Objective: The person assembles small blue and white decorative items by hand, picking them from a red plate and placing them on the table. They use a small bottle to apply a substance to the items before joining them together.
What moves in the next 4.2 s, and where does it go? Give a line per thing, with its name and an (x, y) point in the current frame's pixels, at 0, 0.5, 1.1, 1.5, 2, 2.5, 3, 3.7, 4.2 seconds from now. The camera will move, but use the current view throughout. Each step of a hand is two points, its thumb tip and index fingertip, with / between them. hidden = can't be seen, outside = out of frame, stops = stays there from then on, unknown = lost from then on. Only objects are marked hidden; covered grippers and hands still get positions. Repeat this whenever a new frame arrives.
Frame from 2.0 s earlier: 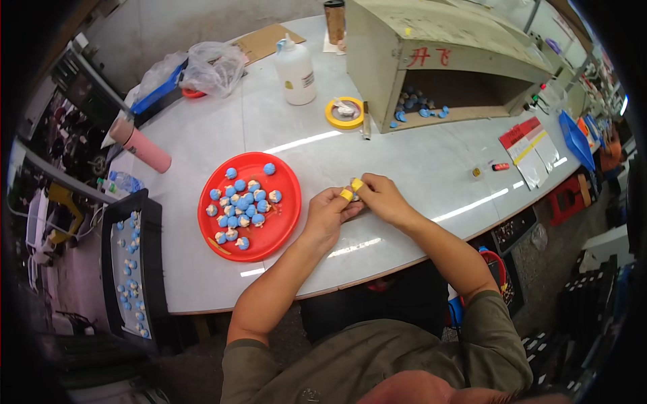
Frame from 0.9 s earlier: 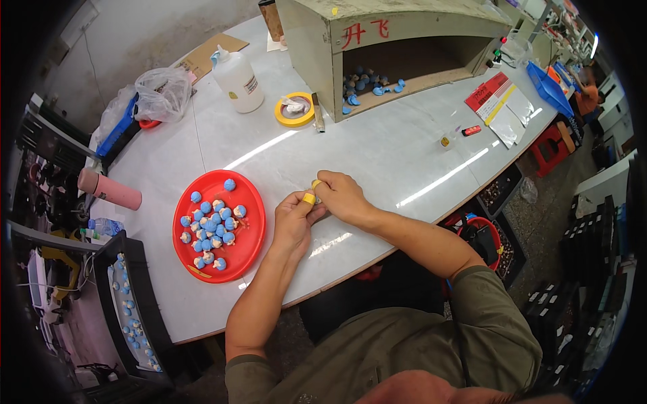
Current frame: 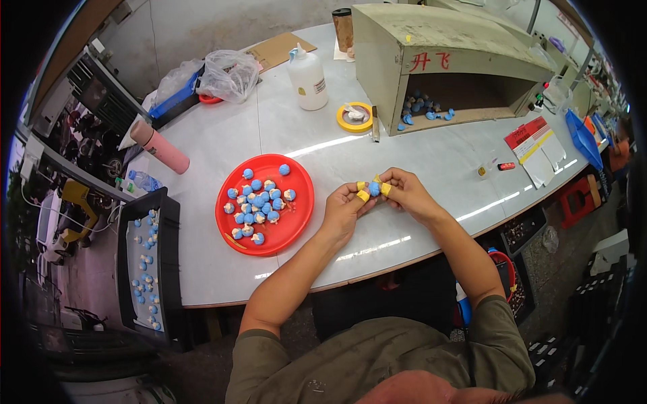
blue and white doll head: (374, 189) (378, 197) (323, 179) hidden hidden hidden hidden hidden hidden
blue and white doll head: hidden hidden hidden hidden hidden (366, 198) (377, 209) (383, 216) (384, 217)
small clear glue bottle: (483, 171) (483, 171) (483, 171) (483, 171) (483, 171) (483, 171) (469, 166) (413, 219) (409, 220)
left hand: (366, 189)/(369, 186) (374, 202)/(373, 196) (322, 181)/(315, 171) (248, 202)/(226, 184) (354, 188)/(347, 168) (368, 202)/(367, 192) (374, 212)/(376, 204) (383, 218)/(385, 211) (383, 220)/(385, 213)
right hand: (380, 187)/(378, 185) (385, 199)/(379, 193) (394, 171)/(392, 161) (406, 117)/(409, 110) (408, 140)/(411, 126) (422, 185)/(430, 167) (461, 169)/(470, 165) (405, 221)/(409, 208) (401, 221)/(405, 210)

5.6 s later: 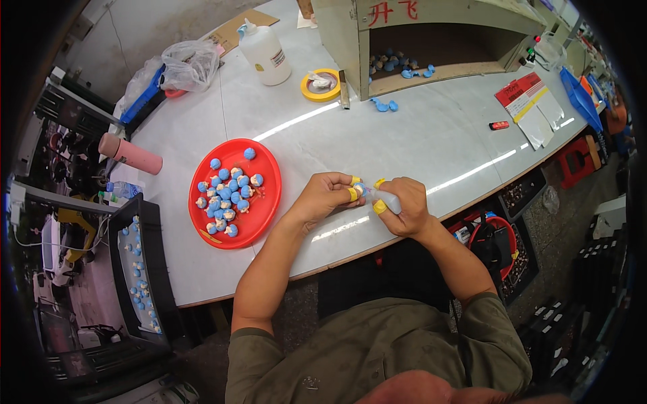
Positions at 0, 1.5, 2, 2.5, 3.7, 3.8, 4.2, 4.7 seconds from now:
blue and white doll head: (359, 189) (356, 180) (353, 181) (338, 164) (339, 158) (339, 158) (342, 160) (347, 163)
small clear glue bottle: (384, 199) (462, 132) stops
blue doll hair piece: (393, 105) (393, 105) (393, 105) (377, 140) (348, 158) (348, 158) (347, 157) hidden
left hand: (359, 190)/(363, 184) (355, 184)/(357, 176) (355, 186)/(352, 175) (340, 167)/(336, 160) (327, 159)/(334, 156) (328, 160)/(335, 156) (334, 165)/(341, 157) (342, 164)/(345, 157)
right hand: (378, 201)/(382, 191) (457, 136)/(465, 125) (421, 124)/(419, 108) (384, 141)/(377, 135) (353, 163)/(347, 147) (353, 162)/(347, 147) (353, 160)/(348, 147) (359, 161)/(349, 152)

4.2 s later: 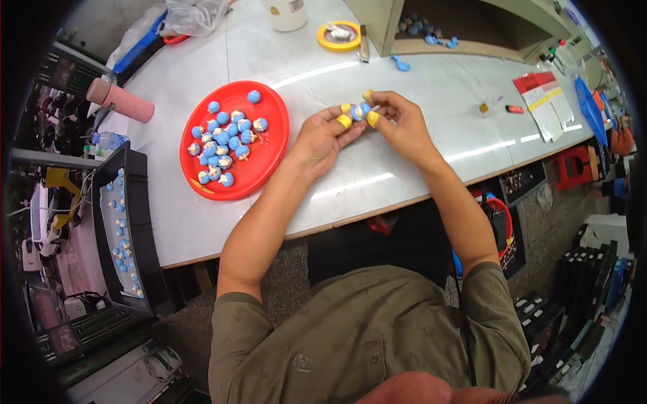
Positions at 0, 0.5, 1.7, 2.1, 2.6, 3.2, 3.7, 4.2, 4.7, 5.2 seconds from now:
left hand: (349, 116)/(355, 109) (357, 117)/(361, 110) (353, 109)/(359, 113) (357, 110)/(359, 115) (358, 110)/(361, 115) (347, 106)/(348, 101) (358, 123)/(357, 115) stops
right hand: (370, 113)/(366, 99) (378, 114)/(368, 104) (362, 106)/(367, 116) (364, 108)/(368, 119) (366, 108)/(371, 119) (362, 108)/(359, 105) (372, 124)/(367, 119) stops

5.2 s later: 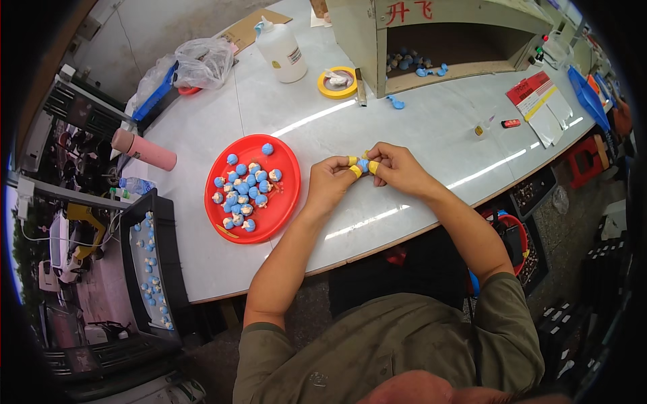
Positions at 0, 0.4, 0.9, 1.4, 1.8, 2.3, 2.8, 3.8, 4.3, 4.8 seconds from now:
blue and white doll head: (363, 166) (365, 168) (363, 167) (365, 167) (355, 159) (313, 188) (266, 221) stops
red plastic stool: (368, 271) (368, 271) (368, 271) (368, 271) (368, 271) (368, 271) (368, 271) (368, 271) (386, 294) (393, 302)
left hand: (359, 168)/(359, 161) (361, 172)/(360, 165) (360, 171)/(361, 164) (360, 169)/(360, 164) (351, 160)/(350, 156) (259, 202)/(239, 186) (279, 258)/(252, 244) (272, 271)/(247, 259) (346, 336)/(349, 337) (348, 342)/(352, 343)
right hand: (375, 169)/(368, 162) (379, 172)/(370, 165) (378, 172)/(369, 165) (378, 171)/(369, 164) (373, 160)/(366, 150) (374, 157)/(367, 146) (421, 189)/(422, 165) (415, 227)/(415, 213) (391, 276)/(391, 275) (384, 331)/(384, 326)

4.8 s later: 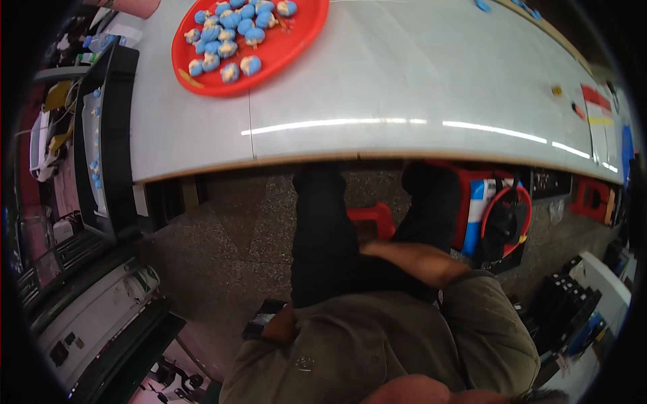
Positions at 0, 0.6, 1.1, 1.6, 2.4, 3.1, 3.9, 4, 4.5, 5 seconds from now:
red plastic stool: (372, 220) (373, 246) stops
left hand: (312, 250)/(316, 252) (273, 191)/(280, 184) (324, 208)/(309, 195) (368, 209)/(362, 196) (295, 215)/(291, 206) (290, 210)/(287, 202) (284, 209)/(285, 202) (282, 208)/(284, 202) (281, 208)/(280, 201) (266, 195)/(267, 189)
right hand: (355, 250)/(356, 244) (421, 221)/(422, 210) (424, 197)/(437, 176) (409, 241)/(417, 221) (444, 175)/(444, 171) unknown

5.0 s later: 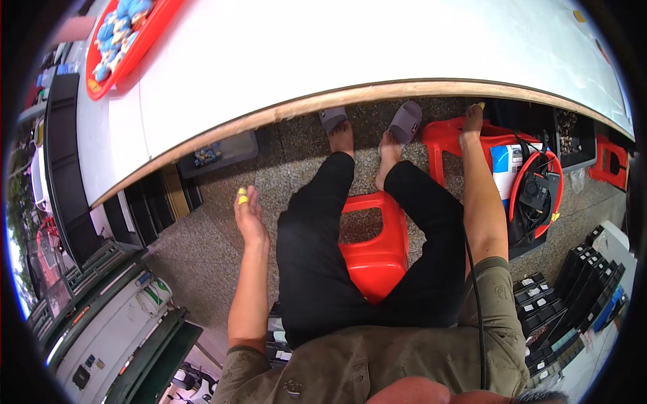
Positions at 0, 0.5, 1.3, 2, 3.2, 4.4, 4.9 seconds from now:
red plastic stool: (375, 247) (375, 247) (375, 247) (375, 247) (375, 247) (359, 220) (359, 226)
left hand: (240, 195)/(244, 187) (238, 139)/(244, 133) (300, 142)/(303, 147) (296, 117)/(327, 119) (275, 170)/(277, 163) (317, 242)/(318, 241) (315, 232)/(318, 233)
right hand: (476, 103)/(474, 101) (461, 118)/(457, 117) (431, 153)/(417, 152) (436, 117)/(408, 111) (463, 131)/(451, 131) (396, 256)/(388, 258) (409, 253)/(402, 254)

